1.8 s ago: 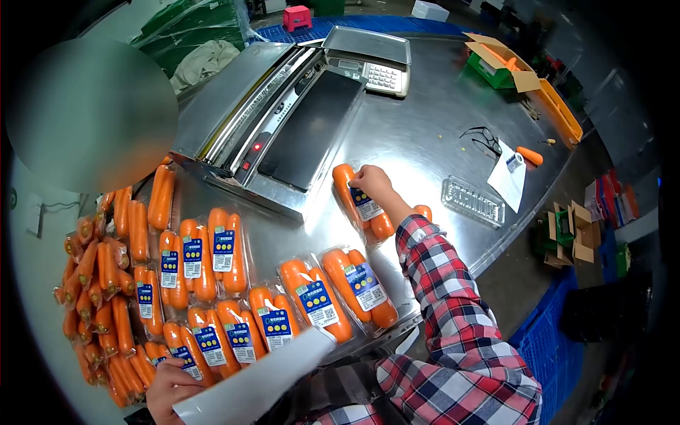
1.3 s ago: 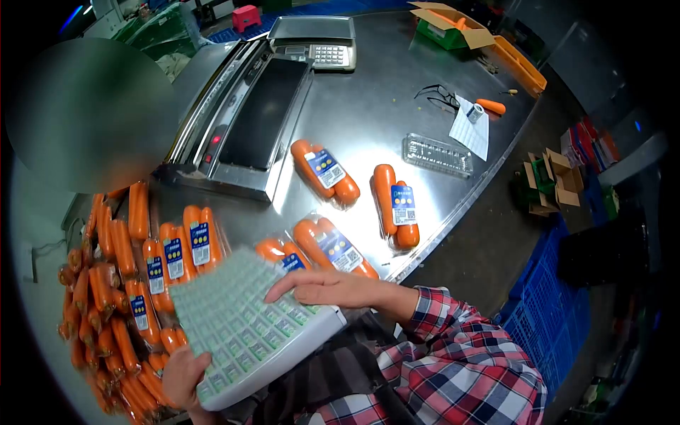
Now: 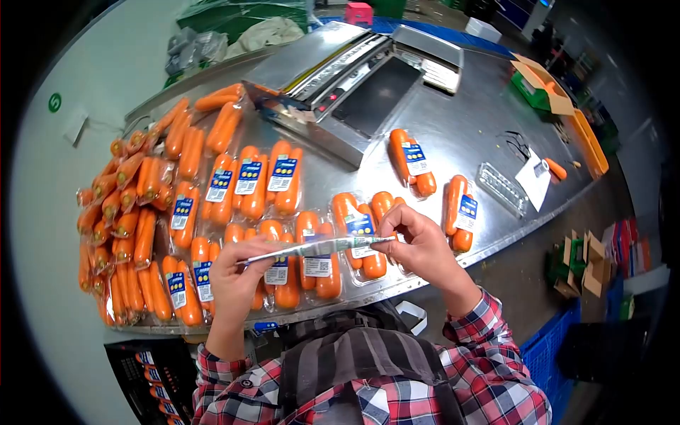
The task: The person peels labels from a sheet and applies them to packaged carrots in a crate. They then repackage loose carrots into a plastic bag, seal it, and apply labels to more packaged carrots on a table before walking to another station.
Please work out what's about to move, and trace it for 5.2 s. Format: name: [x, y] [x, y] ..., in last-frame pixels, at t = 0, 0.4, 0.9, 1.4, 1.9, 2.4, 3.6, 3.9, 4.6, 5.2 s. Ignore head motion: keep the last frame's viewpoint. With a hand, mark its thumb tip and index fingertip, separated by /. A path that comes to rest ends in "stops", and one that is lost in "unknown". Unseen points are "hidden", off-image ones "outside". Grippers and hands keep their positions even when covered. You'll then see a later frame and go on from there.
sheet of small green labels: [317, 248] [352, 260] [368, 255] [368, 236] [352, 113] [308, 74] stops
small green sticker: hidden hidden [437, 224] [469, 195] hidden hidden hidden hidden hidden hidden
left hand: [273, 262]/[262, 256] [314, 242]/[306, 234] [364, 209]/[358, 207] [359, 197]/[352, 197] [314, 82]/[310, 81] [242, 89]/[231, 92] [151, 346]/[142, 343] [159, 371]/[152, 371] [150, 395]/[145, 395] [156, 306]/[151, 289]
right hand: [376, 246]/[386, 237] [412, 241]/[418, 238] [437, 236]/[439, 226] [469, 197]/[472, 200] [479, 194]/[487, 193] [500, 198]/[503, 193] [211, 344]/[211, 342] [187, 345]/[186, 343] [211, 304]/[213, 296] [259, 258]/[266, 239]

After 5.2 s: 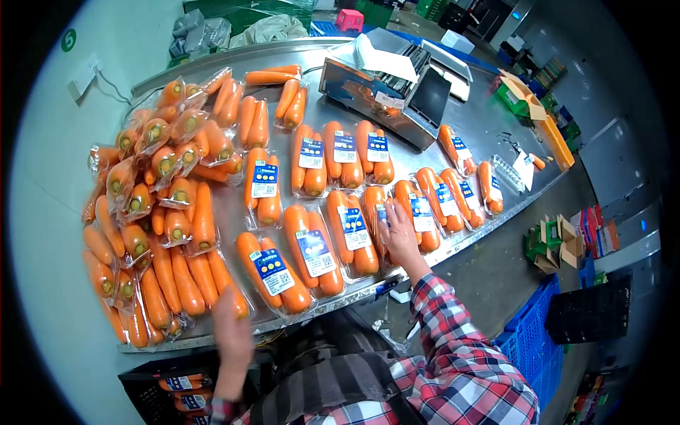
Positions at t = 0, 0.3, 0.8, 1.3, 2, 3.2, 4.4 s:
left hand: [241, 318]/[233, 293] [292, 276]/[281, 253] [331, 279]/[324, 255] [268, 277]/[268, 280] [274, 276]/[272, 276] stops
right hand: [381, 224]/[388, 202] [391, 248]/[401, 225] [394, 254]/[406, 232] [391, 244]/[404, 232] [389, 246]/[401, 240] stops

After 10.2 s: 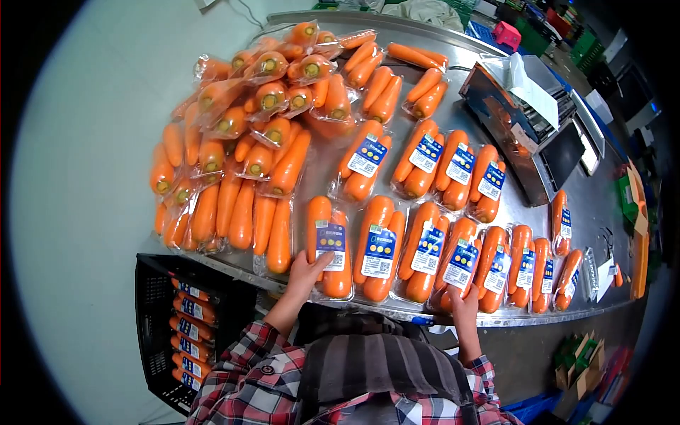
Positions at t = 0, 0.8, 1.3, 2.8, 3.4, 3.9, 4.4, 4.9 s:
labeled tray pack of carrots: [459, 262] [460, 262] [462, 262] [461, 262] [461, 262] [462, 268] [429, 274] [311, 303]
right hand: [451, 287]/[464, 281] [451, 287]/[466, 282] [454, 287]/[467, 284] [453, 286]/[469, 284] [453, 287]/[468, 284] [455, 294]/[469, 288] [432, 319]/[446, 292] [352, 345]/[348, 301]

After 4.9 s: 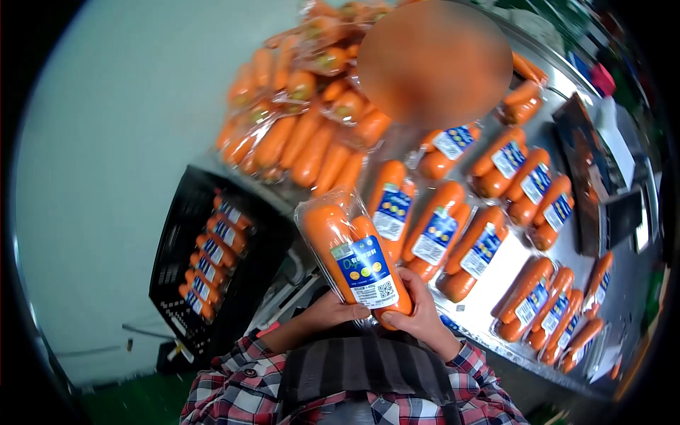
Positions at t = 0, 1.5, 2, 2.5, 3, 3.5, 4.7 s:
labeled tray pack of carrots: [356, 260] [165, 388] [95, 369] [77, 378] [108, 410] outside [144, 411]
white plastic basket: hidden [178, 344] [178, 344] [178, 344] [178, 344] [178, 344] [164, 366]
left hand: [370, 312]/[377, 288] [175, 389]/[172, 383] [114, 377]/[101, 368] [88, 369]/[83, 374] [110, 415]/[106, 411] outside [146, 418]/[143, 417]
right hand: [380, 317]/[393, 272] [195, 402]/[171, 380] [122, 380]/[102, 371] [123, 363]/[110, 354] [127, 347]/[119, 344] [159, 363]/[160, 360] [170, 365]/[175, 359]

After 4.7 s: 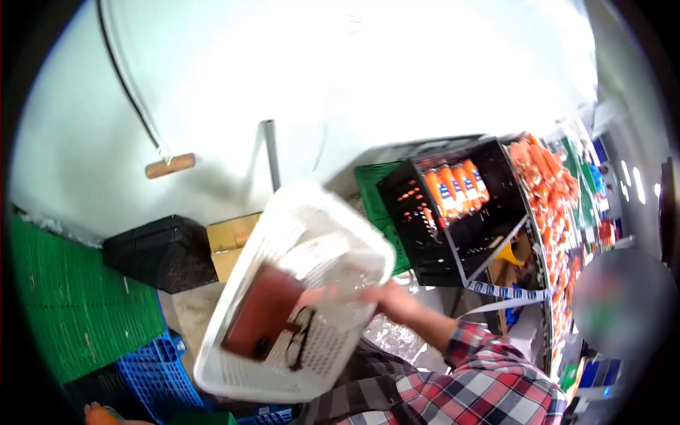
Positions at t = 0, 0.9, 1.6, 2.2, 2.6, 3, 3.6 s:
white plastic basket: [294, 294] [460, 206] hidden hidden [479, 183] stops
right hand: [361, 294]/[353, 286] [470, 218]/[466, 217] unknown

